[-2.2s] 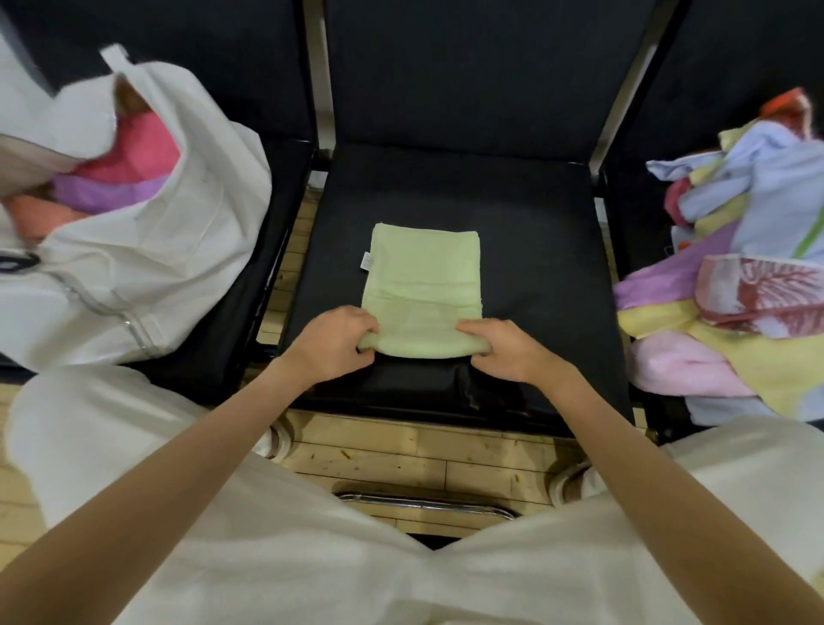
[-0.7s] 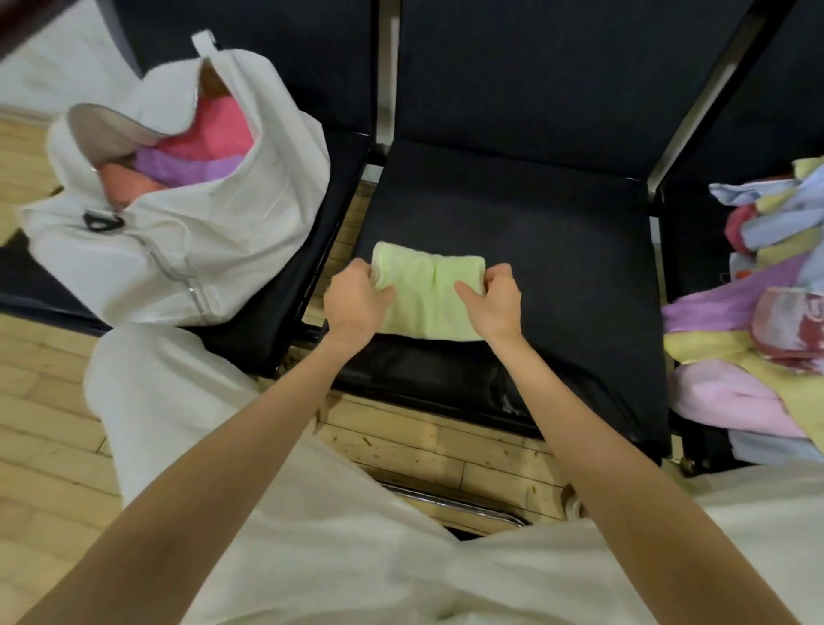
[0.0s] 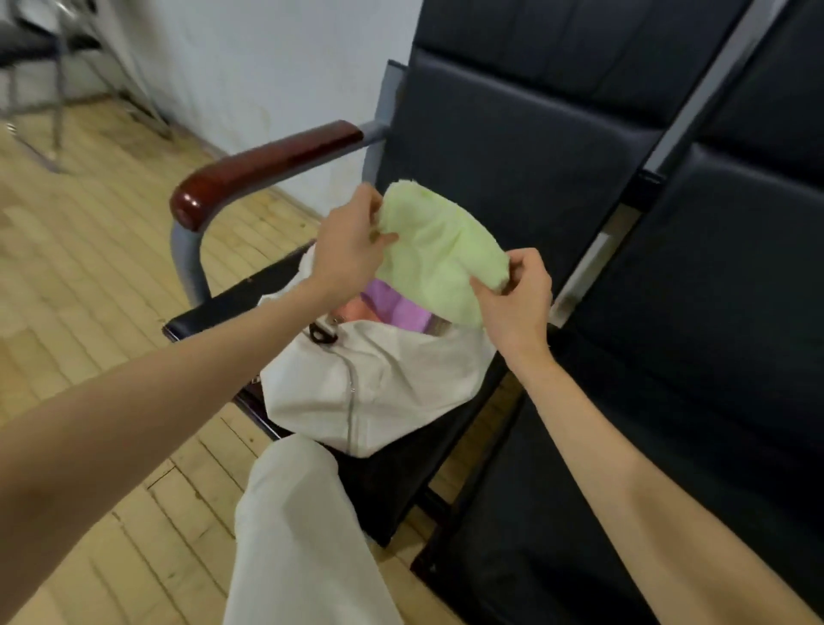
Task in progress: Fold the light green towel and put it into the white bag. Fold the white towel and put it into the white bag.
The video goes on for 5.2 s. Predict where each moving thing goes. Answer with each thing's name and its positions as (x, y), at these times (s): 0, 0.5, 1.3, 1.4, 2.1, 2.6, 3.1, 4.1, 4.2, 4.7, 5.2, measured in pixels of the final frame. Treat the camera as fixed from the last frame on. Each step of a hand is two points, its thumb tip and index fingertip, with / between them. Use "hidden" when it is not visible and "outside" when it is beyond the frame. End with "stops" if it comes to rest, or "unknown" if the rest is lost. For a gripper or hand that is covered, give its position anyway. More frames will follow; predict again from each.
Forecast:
light green towel: (438, 253) (393, 284) (381, 292) (382, 290) (356, 275) (395, 296) stops
left hand: (394, 231)/(378, 213) (372, 251)/(369, 244) (345, 265)/(334, 262) (345, 268)/(343, 265) (440, 286)/(426, 269) (752, 479)/(740, 426) outside outside outside outside (622, 438)/(622, 446)
right hand: (473, 277)/(494, 267) (415, 281)/(426, 267) (402, 310)/(418, 296) (405, 304)/(419, 289) (530, 313)/(538, 292) outside outside outside outside outside (798, 622)/outside

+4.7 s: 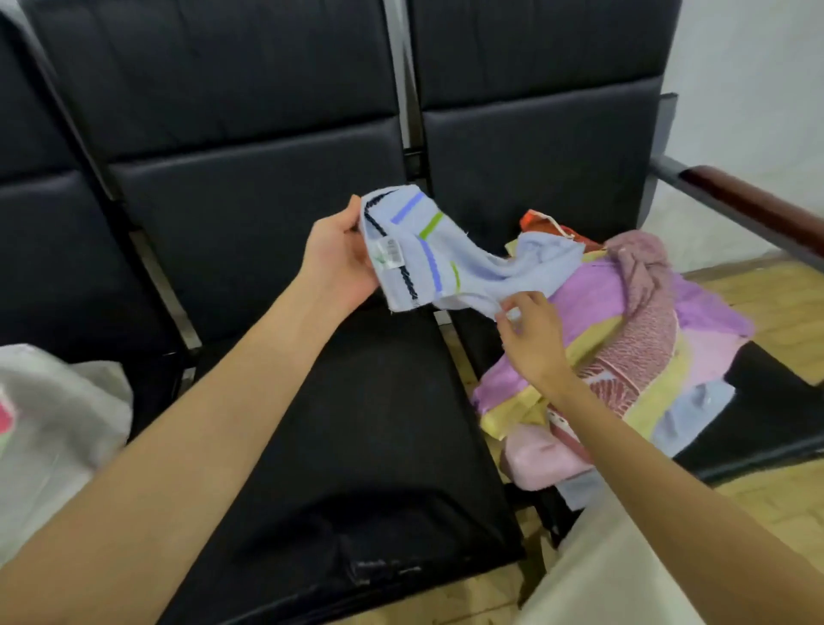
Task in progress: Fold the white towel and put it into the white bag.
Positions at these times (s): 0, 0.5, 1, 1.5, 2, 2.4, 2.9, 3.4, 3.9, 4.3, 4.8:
bluish-white striped towel: (463, 264) (359, 407) (363, 426) (343, 439) (335, 451) (329, 476) (342, 477) (330, 481) (312, 493) (320, 494) (320, 496)
left hand: (365, 202)/(401, 206) (199, 420)/(216, 421) (281, 509)/(287, 468) (202, 505)/(204, 511) (172, 486)/(155, 500) (206, 482)/(213, 463) (224, 549)/(209, 526) (173, 475)/(169, 476) (251, 435)/(250, 437) (268, 450)/(261, 433) (265, 474)/(244, 463)
right hand: (502, 313)/(503, 311) (351, 428)/(355, 431) (293, 483)/(289, 485) (353, 482)/(334, 469) (349, 445)/(347, 449) (314, 541)/(322, 523) (406, 454)/(430, 429) (357, 446)/(362, 430) (298, 456)/(288, 462) (292, 447)/(284, 423) (289, 451)/(286, 447)

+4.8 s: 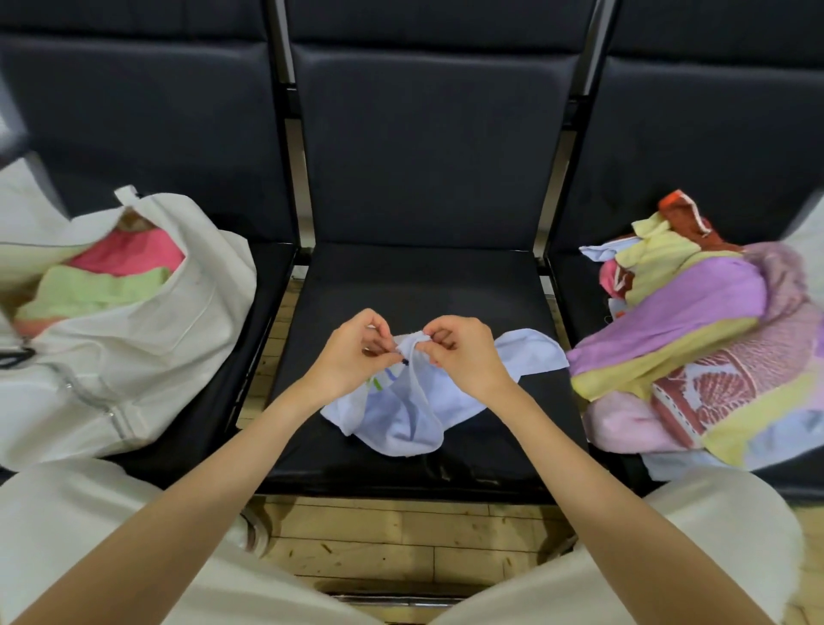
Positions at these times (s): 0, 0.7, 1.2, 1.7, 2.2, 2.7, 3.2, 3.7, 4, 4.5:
bluish-white striped towel: (418, 397) (422, 379) (451, 363) (421, 305) (380, 326) (417, 215) (420, 293) (412, 360) (404, 358) (403, 345)
left hand: (398, 358)/(386, 342) (322, 390)/(322, 388) (325, 351)/(323, 343) (239, 178)/(254, 173) (205, 146)/(225, 133) (247, 80)/(274, 84) (290, 290)/(308, 292) (305, 434)/(308, 420) (461, 461)/(454, 435) (481, 406)/(474, 410)
right hand: (422, 345)/(422, 340) (481, 302)/(486, 302) (553, 298)/(556, 297) (585, 234)/(591, 235) (580, 223)/(580, 227) (569, 148)/(576, 151) (525, 322)/(532, 322) (500, 444)/(505, 438) (505, 443)/(503, 434) (527, 377)/(528, 372)

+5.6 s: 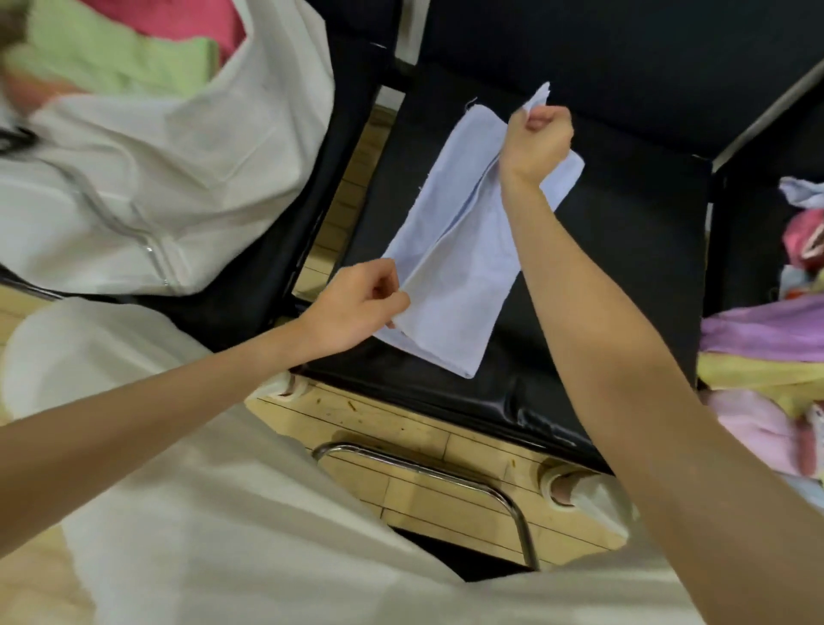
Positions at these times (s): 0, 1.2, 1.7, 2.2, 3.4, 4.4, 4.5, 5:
bluish-white striped towel: (466, 251) (471, 237) (487, 288) (482, 272) (483, 273) (471, 295) (472, 296) (393, 228)
left hand: (402, 298)/(388, 305) (401, 352)/(409, 325) (437, 356)/(434, 358) (443, 274)/(423, 252) (418, 332)/(421, 328) (434, 278)/(408, 255) (441, 289)/(409, 271) (349, 198)/(321, 190)
right hand: (525, 113)/(531, 118) (457, 356)/(452, 345) (516, 360)/(538, 381) (535, 290)/(531, 312) (521, 364)/(504, 356) (512, 306)/(528, 305) (508, 308)/(525, 318) (436, 235)/(457, 223)

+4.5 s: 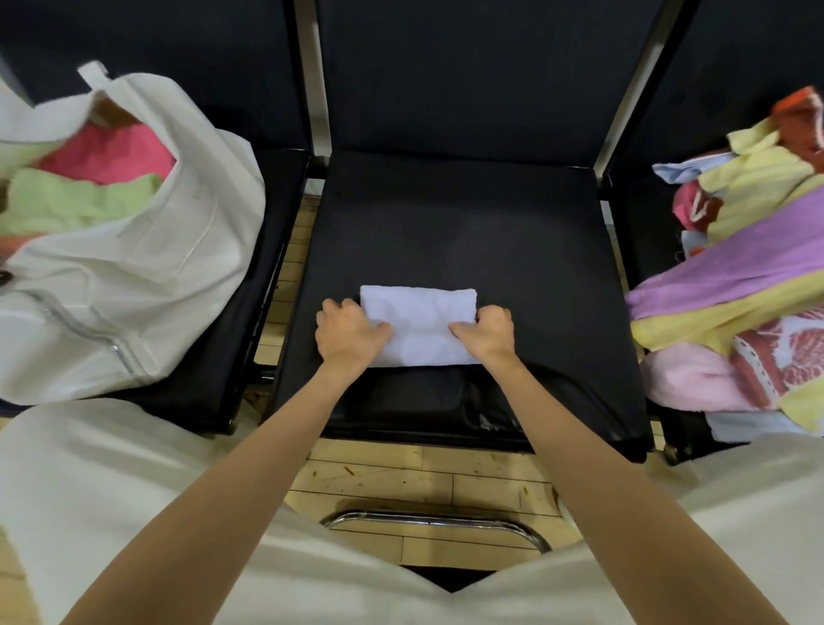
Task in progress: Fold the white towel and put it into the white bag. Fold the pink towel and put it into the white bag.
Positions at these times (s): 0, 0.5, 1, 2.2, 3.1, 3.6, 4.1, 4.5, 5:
bluish-white striped towel: (418, 325) (332, 276) (85, 136) (97, 186) stops
pink leaf-patterned towel: (781, 353) hidden hidden hidden outside outside outside outside (744, 287)
left hand: (385, 323)/(355, 316) (269, 259)/(244, 258) outside (256, 170)/(240, 124) (724, 283)/(725, 246) (787, 212)/(782, 231) (821, 269)/(781, 280) outside (588, 191)/(602, 206)
right hand: (452, 327)/(468, 331) (358, 275)/(376, 261) (100, 125)/(114, 88) (358, 196)/(372, 130) (820, 317)/outside outside (785, 395)/(795, 390) (810, 378)/outside (653, 334)/(667, 318)

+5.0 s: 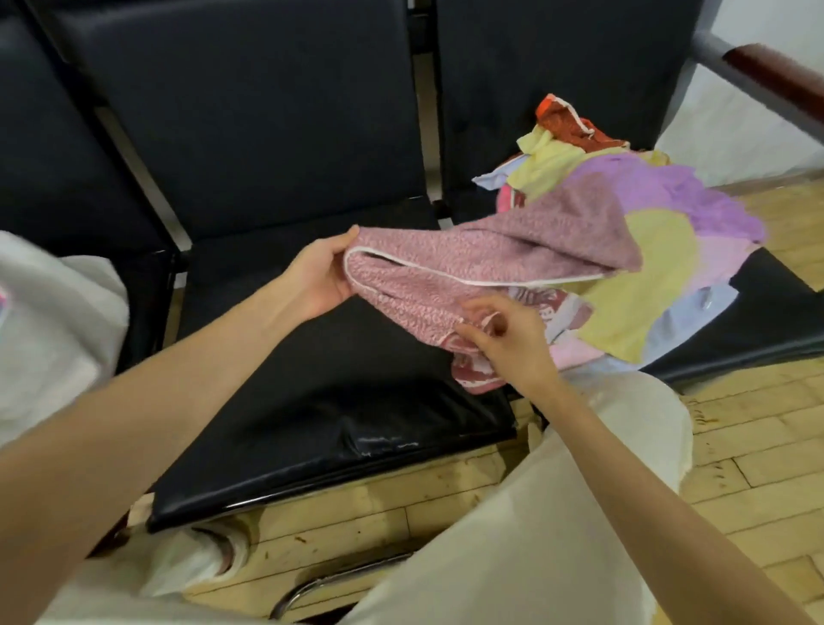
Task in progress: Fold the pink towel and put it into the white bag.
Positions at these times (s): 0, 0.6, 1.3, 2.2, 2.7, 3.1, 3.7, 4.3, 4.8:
pink leaf-patterned towel: (496, 271) (369, 359) (384, 358) (362, 369) (354, 366) (351, 372) (262, 289) (142, 284) (201, 235)
left hand: (360, 229)/(380, 237) (267, 389)/(254, 389) (455, 326)/(453, 318) (407, 310)/(412, 300) (290, 397)/(288, 392) (261, 415)/(263, 407) (5, 185)/(9, 180) outside outside
right hand: (458, 327)/(464, 311) (405, 390)/(412, 390) (438, 390)/(445, 386) (429, 313)/(425, 288) (431, 321)/(430, 306) (422, 325)/(419, 312) (436, 182)/(427, 183) (319, 110)/(328, 122) (352, 78)/(348, 93)

